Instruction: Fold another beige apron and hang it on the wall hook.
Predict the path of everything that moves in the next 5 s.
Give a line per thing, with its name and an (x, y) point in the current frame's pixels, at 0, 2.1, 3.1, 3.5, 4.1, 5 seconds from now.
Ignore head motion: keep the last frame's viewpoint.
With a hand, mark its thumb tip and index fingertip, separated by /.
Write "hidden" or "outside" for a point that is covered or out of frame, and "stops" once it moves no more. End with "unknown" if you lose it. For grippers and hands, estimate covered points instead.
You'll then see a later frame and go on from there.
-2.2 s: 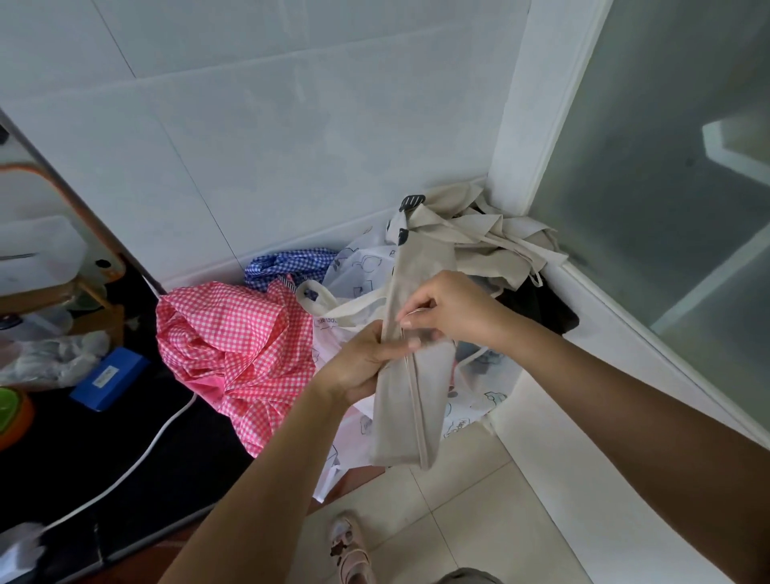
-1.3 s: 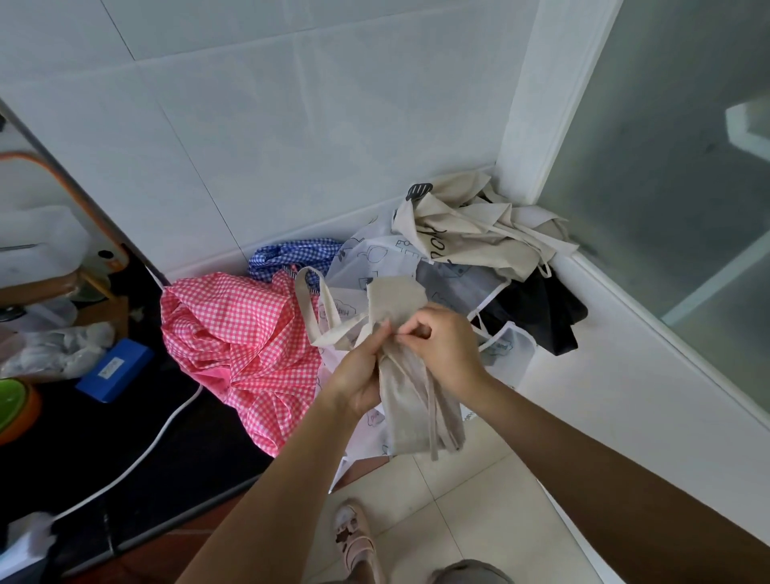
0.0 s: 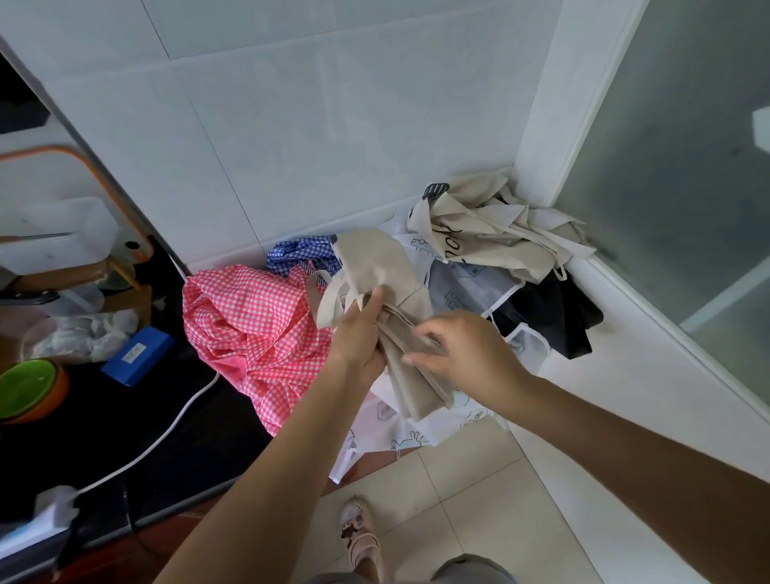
beige apron with black print: (391, 325) (434, 287) (439, 314) (438, 335) (437, 367) (381, 291)
left hand: (384, 289)/(395, 296) (413, 313)/(419, 301) (409, 304)/(440, 304) (434, 342)/(441, 336) (412, 332)/(444, 347) (377, 285)/(398, 284)
right hand: (403, 354)/(410, 333) (433, 277)/(425, 285) (440, 271)/(460, 254) (433, 312)/(431, 297) (443, 355)/(419, 339) (397, 301)/(361, 257)

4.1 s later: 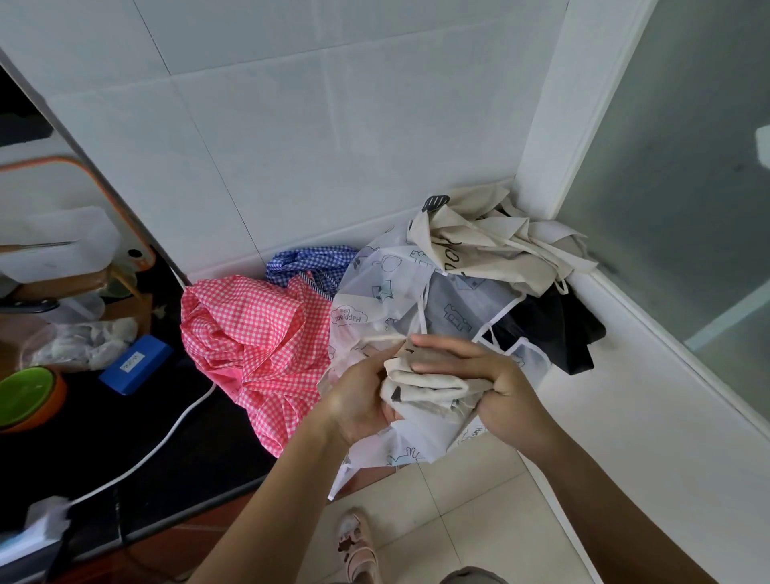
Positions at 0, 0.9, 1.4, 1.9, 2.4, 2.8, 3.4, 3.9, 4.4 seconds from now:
beige apron with black print: (431, 385) (375, 307) (320, 270) (315, 226) (343, 220) (348, 204) (358, 201) (344, 215) (341, 238)
left hand: (406, 349)/(438, 365) (372, 300)/(393, 299) (317, 271)/(352, 271) (323, 227)/(336, 214) (344, 189)/(384, 212) (363, 196)/(380, 195) (357, 171)/(384, 189) (344, 192)/(360, 200) (337, 209)/(353, 226)
right hand: (436, 374)/(413, 357) (392, 317)/(356, 272) (309, 283)/(323, 268) (315, 215)/(311, 209) (341, 242)/(336, 236) (345, 190)/(350, 180) (365, 179)/(369, 187) (363, 210)/(359, 193) (378, 242)/(393, 248)

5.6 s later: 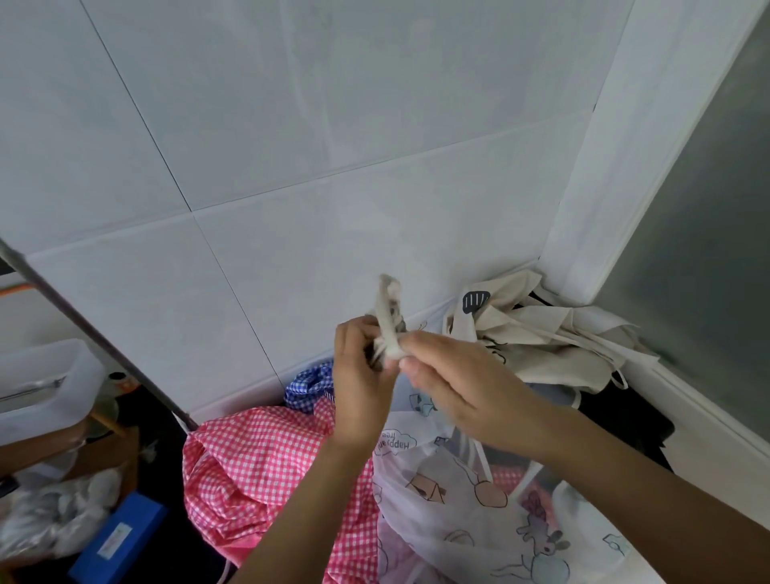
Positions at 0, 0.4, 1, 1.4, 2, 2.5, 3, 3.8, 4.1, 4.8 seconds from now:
beige apron with black print: (387, 331) (371, 333) (331, 309) (397, 327) (459, 384) (443, 398) (421, 344) (452, 337) (432, 311) (417, 313)
left hand: (401, 341)/(391, 331) (360, 323)/(378, 320) (314, 298)/(336, 287) (386, 305)/(398, 303) (456, 374)/(460, 370) (462, 384)/(443, 383) (444, 337)/(408, 345) (481, 365)/(457, 327) (453, 318)/(458, 299) (427, 302)/(447, 304)
right hand: (395, 360)/(385, 371) (431, 426)/(439, 424) (519, 331)/(481, 311) (465, 350)/(434, 293) (456, 262)/(466, 295) (489, 294)/(460, 288) (409, 334)/(399, 297) (506, 243)/(496, 267) (495, 276)/(501, 300) (439, 308)/(428, 300)

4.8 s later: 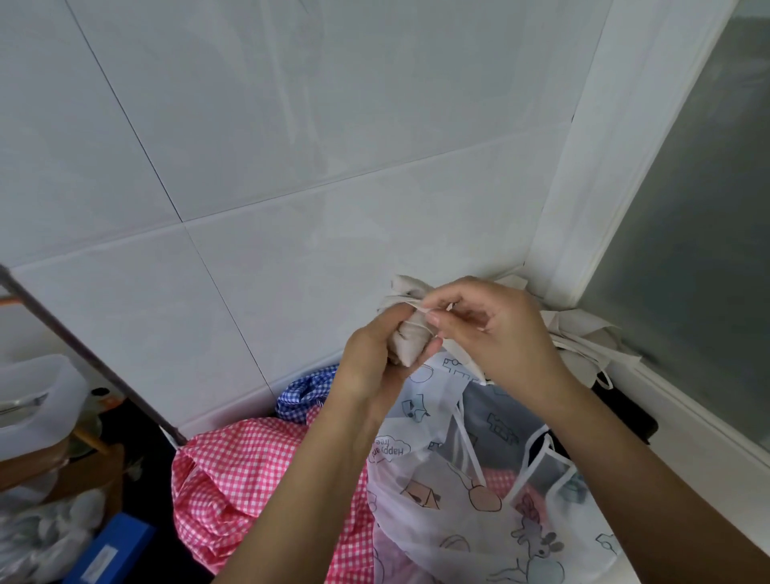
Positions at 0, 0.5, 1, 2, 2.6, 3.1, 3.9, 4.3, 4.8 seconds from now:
beige apron with black print: (410, 319) (398, 313) (389, 324) (346, 254) (311, 188) (279, 132) outside outside outside
left hand: (419, 308)/(439, 309) (397, 286)/(415, 294) (404, 301)/(409, 307) (358, 249)/(370, 220) (297, 126)/(337, 107) (270, 46)/(301, 76) outside outside outside
right hand: (431, 314)/(421, 306) (413, 318)/(416, 302) (404, 336)/(416, 339) (409, 234)/(476, 216) (387, 167)/(411, 140) (330, 75)/(381, 43) outside outside outside

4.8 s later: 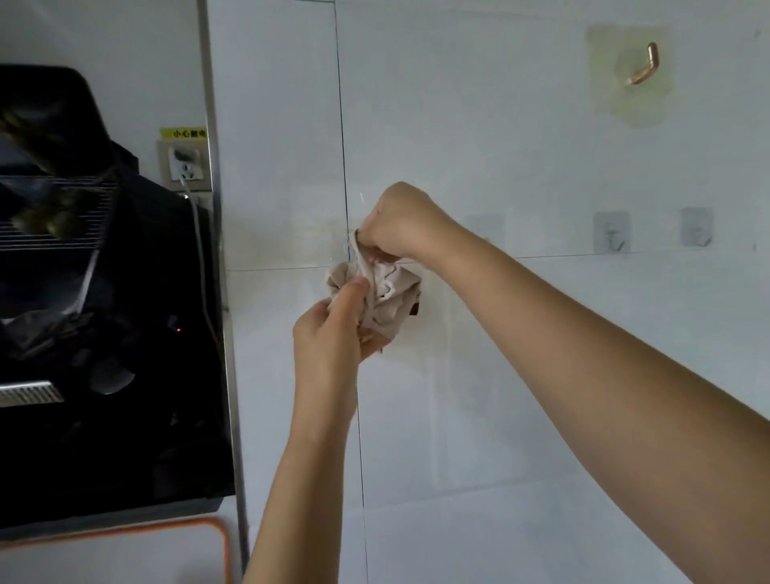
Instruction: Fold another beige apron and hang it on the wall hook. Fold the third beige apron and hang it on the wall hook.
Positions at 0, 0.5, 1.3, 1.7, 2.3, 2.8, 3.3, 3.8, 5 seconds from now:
beige apron with black print: (380, 295) (363, 298) (371, 310) (371, 310) hidden hidden hidden hidden hidden
left hand: (362, 285)/(382, 296) (341, 281)/(345, 288) (379, 376)/(343, 373) outside outside outside unknown
right hand: (371, 240)/(372, 250) (351, 248)/(357, 264) (434, 299)/(406, 287) outside outside outside unknown

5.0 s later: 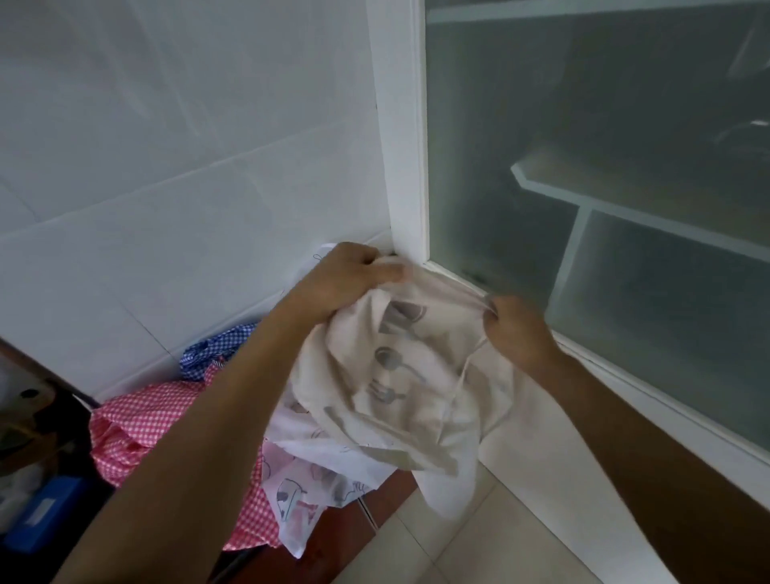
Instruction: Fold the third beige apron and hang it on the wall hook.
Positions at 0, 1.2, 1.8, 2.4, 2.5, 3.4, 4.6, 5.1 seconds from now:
beige apron with utensil print: (403, 373) (295, 492) (195, 384) (225, 298) (247, 309) (211, 276) (261, 365) (278, 390)
left hand: (408, 266)/(374, 284) (350, 313)/(337, 321) (272, 369)/(301, 370) (113, 212)/(114, 233) (76, 211)/(101, 217) (236, 344)/(258, 343) (316, 432)/(293, 378) (309, 446)/(296, 432)
right hand: (492, 312)/(487, 315) (313, 366)/(305, 340) (369, 271)/(355, 270) (308, 237)/(285, 223) (295, 238)/(284, 232) (292, 233)/(291, 239) (341, 333)/(330, 329) (410, 494)/(404, 485)

